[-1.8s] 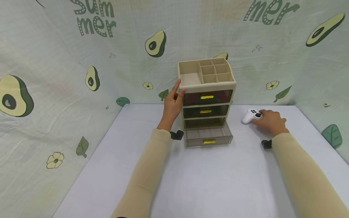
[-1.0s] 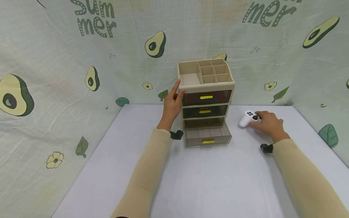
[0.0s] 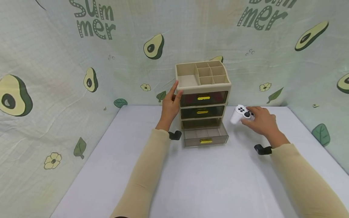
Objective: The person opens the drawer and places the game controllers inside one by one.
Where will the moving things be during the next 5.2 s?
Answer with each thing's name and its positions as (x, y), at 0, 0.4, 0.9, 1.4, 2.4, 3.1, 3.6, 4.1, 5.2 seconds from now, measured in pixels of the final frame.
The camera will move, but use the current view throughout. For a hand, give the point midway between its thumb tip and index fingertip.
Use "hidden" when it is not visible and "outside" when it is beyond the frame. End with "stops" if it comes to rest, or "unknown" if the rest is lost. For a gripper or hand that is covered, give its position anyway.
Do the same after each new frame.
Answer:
white game controller: (246, 113) (244, 112) (238, 111) (227, 115) (212, 119) (203, 121) (202, 124) (201, 126) (200, 129)
right hand: (248, 114) (246, 113) (239, 112) (228, 115) (212, 119) (202, 122) (200, 124) (200, 127) (198, 131)

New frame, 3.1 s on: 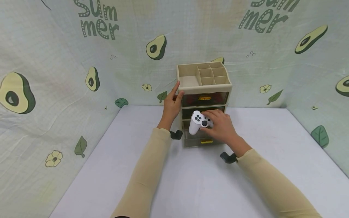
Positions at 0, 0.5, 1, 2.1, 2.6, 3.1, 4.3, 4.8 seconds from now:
white game controller: (204, 122) (203, 124) (202, 126) (201, 129) (201, 131) (201, 130) (204, 131) (205, 131)
right hand: (203, 122) (201, 125) (201, 127) (199, 131) (199, 132) (200, 130) (216, 135) (216, 143)

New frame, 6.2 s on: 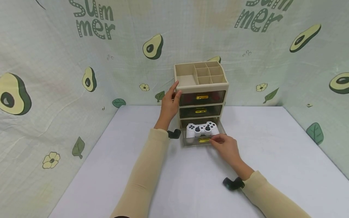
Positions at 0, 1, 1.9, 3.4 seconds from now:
translucent drawer with yellow handle: (204, 137) (203, 135) (202, 128) (199, 123)
right hand: (213, 142) (210, 138) (206, 129) (204, 121)

